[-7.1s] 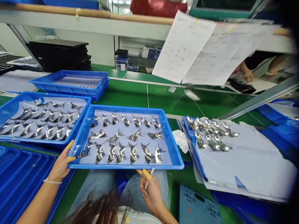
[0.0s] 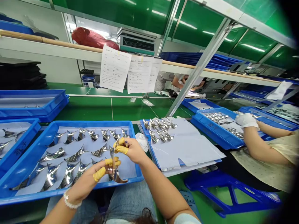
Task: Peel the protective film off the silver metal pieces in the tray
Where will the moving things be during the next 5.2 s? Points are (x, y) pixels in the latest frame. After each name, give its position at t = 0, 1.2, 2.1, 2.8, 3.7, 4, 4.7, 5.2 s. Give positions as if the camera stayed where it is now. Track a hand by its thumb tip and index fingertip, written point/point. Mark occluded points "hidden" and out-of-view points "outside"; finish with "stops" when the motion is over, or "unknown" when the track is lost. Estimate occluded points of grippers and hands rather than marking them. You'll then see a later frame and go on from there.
slim craft knife: (125, 144) (122, 161) (128, 166) (125, 172) (135, 160) hidden hidden hidden
curved silver metal piece: (115, 167) (104, 163) (109, 162) (112, 167) (115, 160) (168, 139) (175, 136) (175, 137)
left hand: (107, 168)/(116, 160) (99, 166)/(100, 172) (98, 170)/(101, 170) (94, 177)/(101, 173) (106, 171)/(109, 163) (114, 174)/(117, 170) (112, 178)/(113, 178) (106, 174)/(109, 169)
right hand: (114, 148)/(115, 150) (110, 169)/(110, 173) (112, 178)/(111, 178) (106, 183)/(111, 186) (119, 171)/(119, 173) (167, 142)/(167, 141) (175, 136)/(178, 135) (116, 163)/(117, 157)

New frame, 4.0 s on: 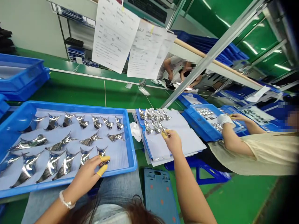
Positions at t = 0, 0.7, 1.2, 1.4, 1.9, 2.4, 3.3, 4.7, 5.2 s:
slim craft knife: hidden hidden hidden hidden (100, 146) (103, 148) (115, 160) (125, 153) (127, 154)
curved silver metal piece: (163, 131) (169, 127) stops
curved silver metal piece: (101, 152) (101, 152) (101, 152) (101, 152) (98, 162) (57, 194) hidden (81, 164) (83, 165)
curved silver metal piece: (85, 157) (85, 157) (85, 157) (85, 157) (85, 157) (85, 157) hidden (83, 165) (81, 164)
left hand: (105, 165)/(109, 160) (103, 169)/(104, 169) (97, 166)/(100, 160) (87, 166)/(92, 161) (81, 162)/(86, 158) (91, 163)/(96, 165) (79, 167)/(80, 175) (85, 155)/(86, 156) (85, 148)/(86, 146)
right hand: (163, 134)/(161, 133) (169, 128)/(172, 128) (108, 152)/(109, 146) (107, 151)/(109, 149) (102, 151)/(103, 148) (93, 141)/(91, 144) (101, 180)/(102, 179) (112, 163)/(112, 162) (115, 163)/(113, 164)

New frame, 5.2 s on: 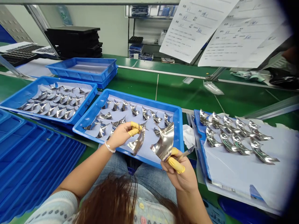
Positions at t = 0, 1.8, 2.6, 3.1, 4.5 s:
slim craft knife: (186, 154) hidden hidden (180, 167) (159, 141)
curved silver metal piece: (164, 142) (166, 151) (162, 153) hidden (162, 154)
curved silver metal piece: (137, 142) (135, 135) (144, 147) (150, 159) (160, 150)
left hand: (141, 131)/(140, 130) (141, 130)/(142, 129) (144, 135)/(144, 131) (149, 143)/(155, 141) (141, 144)/(142, 143)
right hand: (170, 156)/(165, 156) (157, 160)/(162, 162) (165, 154)/(166, 157) (153, 164)/(157, 169) (162, 145)/(160, 143)

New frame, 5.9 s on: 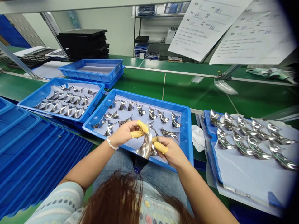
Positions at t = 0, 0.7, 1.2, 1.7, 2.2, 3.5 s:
slim craft knife: hidden (174, 157) (180, 154) (183, 162) (185, 160) (174, 162)
curved silver metal piece: (147, 143) (155, 154) (158, 152) (158, 151) (153, 154) (155, 151)
left hand: (145, 135)/(145, 133) (149, 141)/(150, 144) (151, 150)/(154, 145) (154, 155)/(149, 156) (151, 148)/(143, 150) (155, 148)/(148, 149)
right hand: (150, 141)/(150, 147) (161, 165)/(159, 164) (162, 161)/(162, 160) (159, 161)/(160, 161) (168, 160)/(158, 170) (165, 168)/(155, 171)

